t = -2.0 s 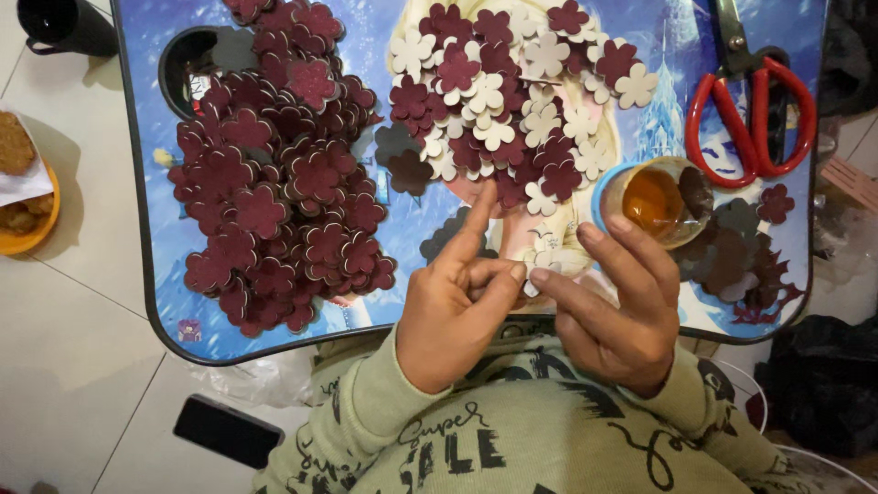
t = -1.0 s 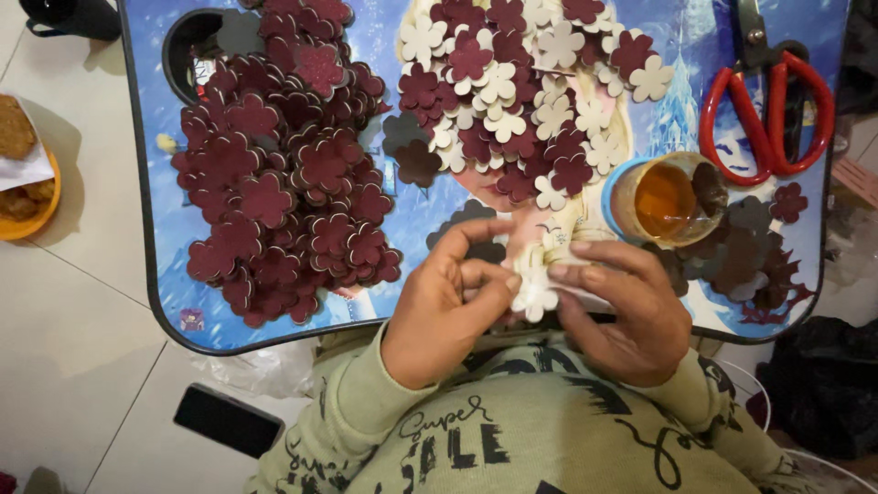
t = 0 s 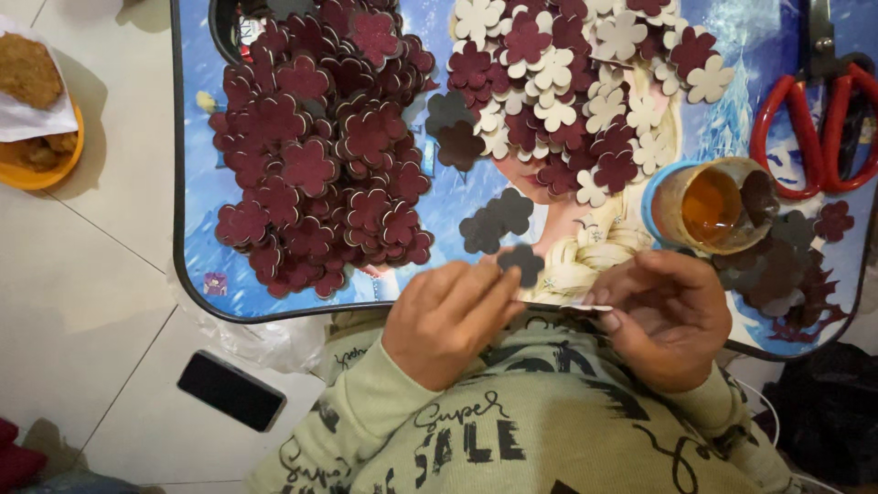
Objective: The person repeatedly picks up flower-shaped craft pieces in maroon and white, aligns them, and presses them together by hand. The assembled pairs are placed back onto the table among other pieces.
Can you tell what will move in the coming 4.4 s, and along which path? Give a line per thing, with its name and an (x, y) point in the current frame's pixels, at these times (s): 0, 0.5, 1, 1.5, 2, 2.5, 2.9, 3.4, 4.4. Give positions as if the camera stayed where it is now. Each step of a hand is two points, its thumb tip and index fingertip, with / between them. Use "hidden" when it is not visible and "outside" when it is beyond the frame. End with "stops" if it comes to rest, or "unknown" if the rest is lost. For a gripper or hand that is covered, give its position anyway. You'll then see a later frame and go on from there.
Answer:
small maroon and white flower cutout: (590, 307) (583, 289) (554, 294) (537, 305) (526, 306) (521, 301) (523, 298) (515, 289) (517, 297)
dark brown flower cutout: (520, 265) (486, 318) (518, 274) (530, 295) (527, 300) (521, 297) (523, 295) (517, 286) (516, 295)
left hand: (518, 306)/(512, 270) (510, 315)/(506, 298) (486, 282)/(486, 216) (504, 292)/(486, 220) (502, 289)/(487, 215) (486, 272)/(477, 211) (505, 296)/(471, 208) (506, 304)/(464, 206) (510, 296)/(478, 220)
right hand: (610, 310)/(649, 252) (613, 292)/(651, 235) (583, 293)/(596, 221) (564, 303)/(562, 224) (553, 304)/(550, 227) (545, 300)/(547, 222) (543, 298)/(548, 224) (541, 295)/(552, 217) (555, 309)/(560, 221)

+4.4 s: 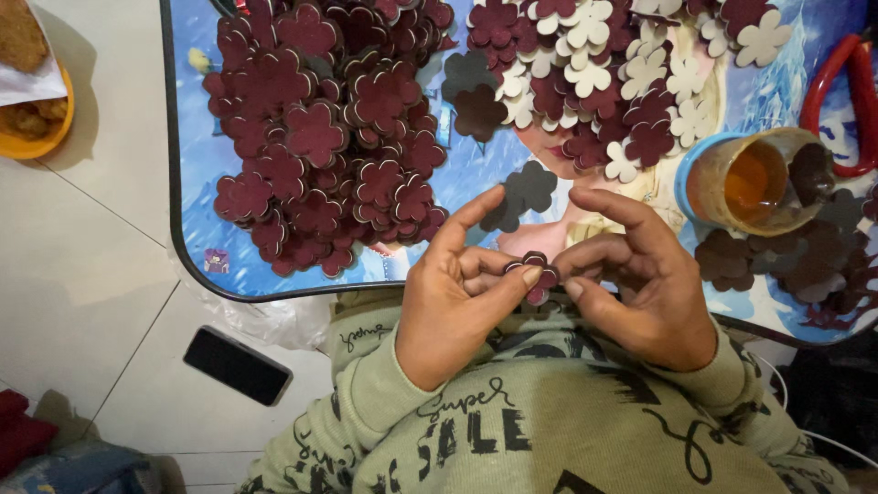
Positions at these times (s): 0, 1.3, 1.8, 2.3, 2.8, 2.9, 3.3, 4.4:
small maroon and white flower cutout: (535, 277) (542, 287) (550, 266) (553, 260) (561, 243) (557, 245) (558, 252) (383, 162)
dark brown flower cutout: (534, 274) (542, 284) (550, 264) (553, 257) (561, 241) (557, 242) (558, 249) (383, 162)
left hand: (529, 276)/(496, 195) (531, 283)/(511, 210) (525, 267)/(498, 189) (533, 278)/(497, 194) (540, 272)/(484, 173) (537, 268)/(486, 177) (539, 270)/(490, 177) (385, 183)/(339, 130)
right hand: (574, 290)/(584, 197) (561, 298)/(574, 197) (572, 264)/(598, 178) (579, 263)/(615, 167) (579, 257)/(618, 168) (578, 258)/(615, 168) (579, 255)/(616, 166) (590, 268)/(626, 173)

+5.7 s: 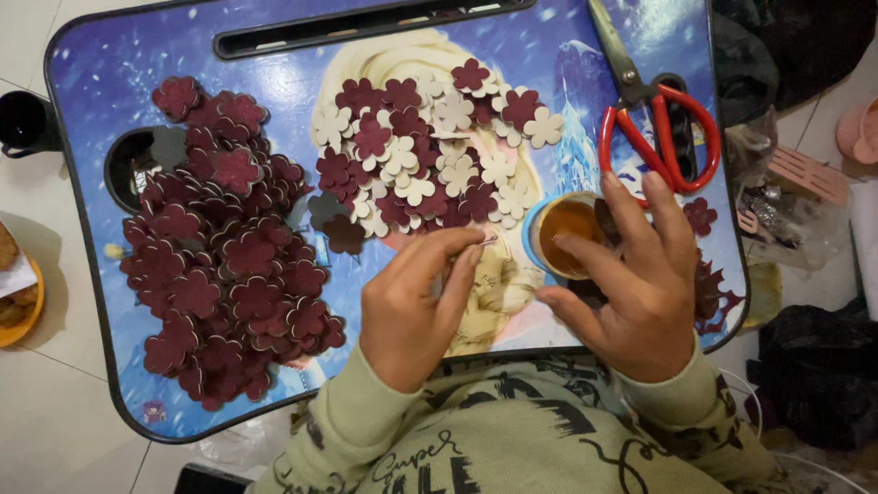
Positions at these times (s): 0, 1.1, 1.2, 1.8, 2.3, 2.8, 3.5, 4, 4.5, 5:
small maroon and white flower cutout: (484, 240) (478, 302) (476, 302) (468, 305) (462, 317) (469, 360) (482, 346) (498, 326) (478, 328) (447, 333)
dark brown flower cutout: (413, 271) (413, 271) (413, 271) (413, 271) (413, 271) (413, 271) (413, 271) (453, 345) (439, 332) (451, 327)
left hand: (473, 255)/(472, 232) (455, 307)/(428, 232) (451, 307)/(419, 229) (443, 307)/(400, 227) (437, 315)/(401, 235) (418, 341)/(400, 326) (420, 317)/(390, 291) (442, 375)/(442, 350) (406, 336)/(431, 310) (416, 340)/(439, 308)
right hand: (539, 292)/(571, 241) (520, 326)/(486, 309) (522, 323)/(484, 308) (505, 338)/(476, 320) (508, 310)/(492, 301) (495, 353)/(492, 310) (508, 346)/(507, 294) (522, 320)/(541, 263) (497, 321)/(506, 258) (473, 329)/(471, 258)

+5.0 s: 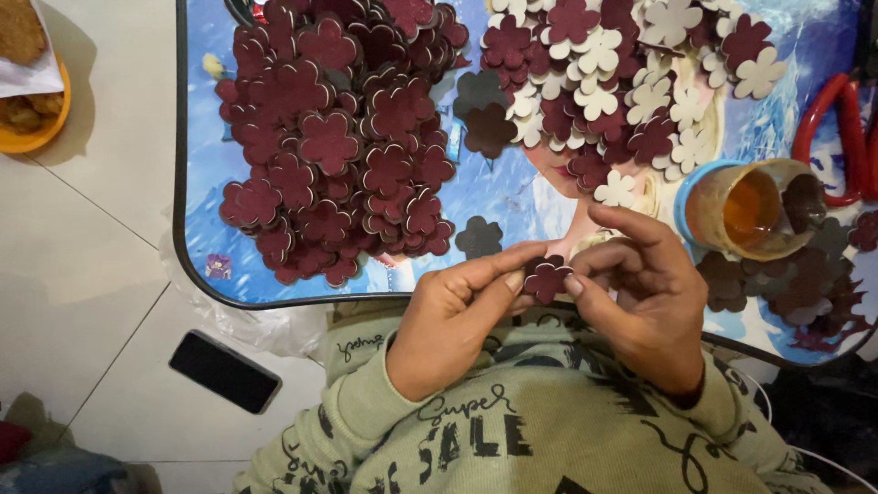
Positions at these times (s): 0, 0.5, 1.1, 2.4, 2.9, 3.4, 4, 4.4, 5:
left hand: (516, 278)/(545, 252) (504, 271)/(523, 226) (529, 292)/(508, 213) (528, 282)/(510, 214) (529, 285)/(508, 216) (534, 293)/(517, 221) (532, 290)/(492, 204) (536, 291)/(500, 204) (536, 297)/(508, 210)
right hand: (573, 285)/(601, 209) (569, 283)/(596, 207) (564, 282)/(592, 204) (591, 278)/(613, 201) (569, 291)/(598, 207) (562, 292)/(599, 202) (575, 286)/(629, 190) (574, 281)/(619, 194) (580, 287)/(629, 190)

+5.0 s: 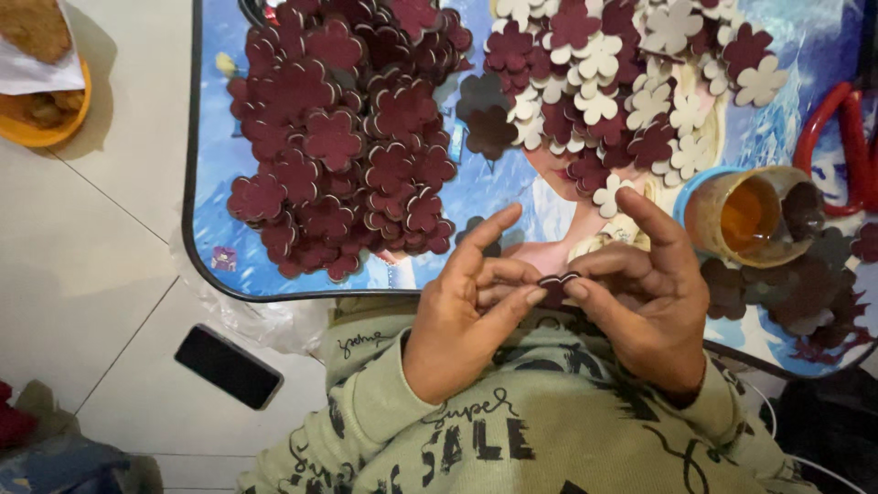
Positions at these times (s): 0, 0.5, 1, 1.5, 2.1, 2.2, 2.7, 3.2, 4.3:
small maroon and white flower cutout: (557, 288) (352, 146) hidden hidden hidden hidden hidden hidden hidden
dark brown flower cutout: (557, 285) (352, 146) hidden hidden hidden hidden hidden hidden hidden
bunch of dark flower cutouts: (487, 115) (487, 115) (509, 160) (534, 211) (529, 213) stops
small maroon and white flower cutout: (612, 195) (612, 195) (612, 195) (612, 195) (612, 195) (612, 195) (609, 199) hidden (576, 269)
left hand: (534, 296)/(509, 210) (363, 159)/(323, 99) (488, 124)/(503, 68) (507, 254)/(521, 216) (553, 234)/(567, 196) (590, 223)/(601, 182) (591, 237)/(610, 206) (601, 242)/(636, 179) (555, 281)/(553, 188)
right hand: (578, 288)/(629, 193) (591, 275)/(652, 182) (586, 280)/(644, 188) (594, 284)/(651, 193) (737, 277)/(777, 248) (718, 270)/(780, 241) (674, 258)/(730, 222) (687, 287)/(738, 258) (615, 294)/(596, 266)

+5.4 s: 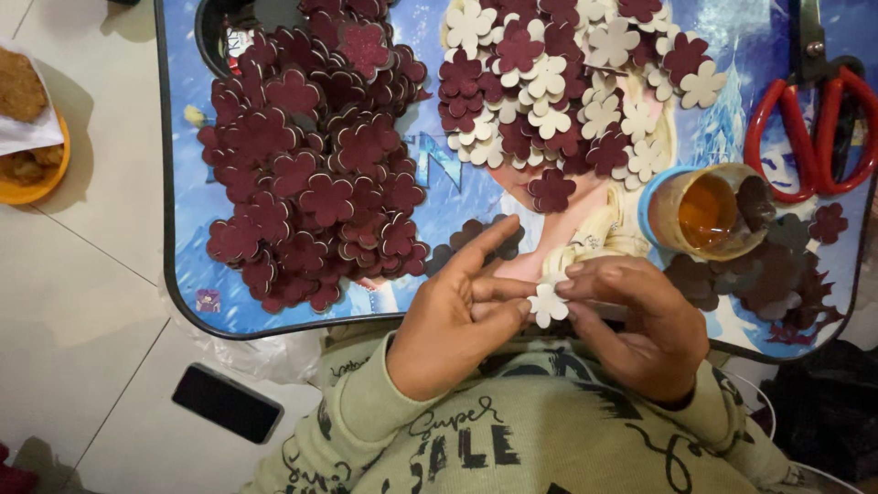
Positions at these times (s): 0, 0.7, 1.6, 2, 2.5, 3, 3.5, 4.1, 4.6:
small maroon and white flower cutout: (547, 303) (520, 285) (522, 270) (557, 286) (536, 286) (534, 285) stops
dark brown flower cutout: hidden hidden (482, 253) (519, 267) (528, 279) stops
left hand: (522, 304)/(511, 219) (482, 250)/(462, 200) (449, 258)/(433, 213) (494, 278)/(463, 197) (501, 276)/(484, 202) (502, 276)/(484, 202) (514, 288)/(480, 201) (511, 281)/(478, 202) (510, 279)/(477, 201)
right hand: (571, 303)/(609, 264) (536, 282)/(540, 234) (546, 283)/(564, 224) (579, 294)/(602, 222) (557, 285)/(577, 207) (553, 281)/(577, 199) (549, 279)/(578, 199) (557, 280)/(585, 204) (556, 287)/(584, 203)

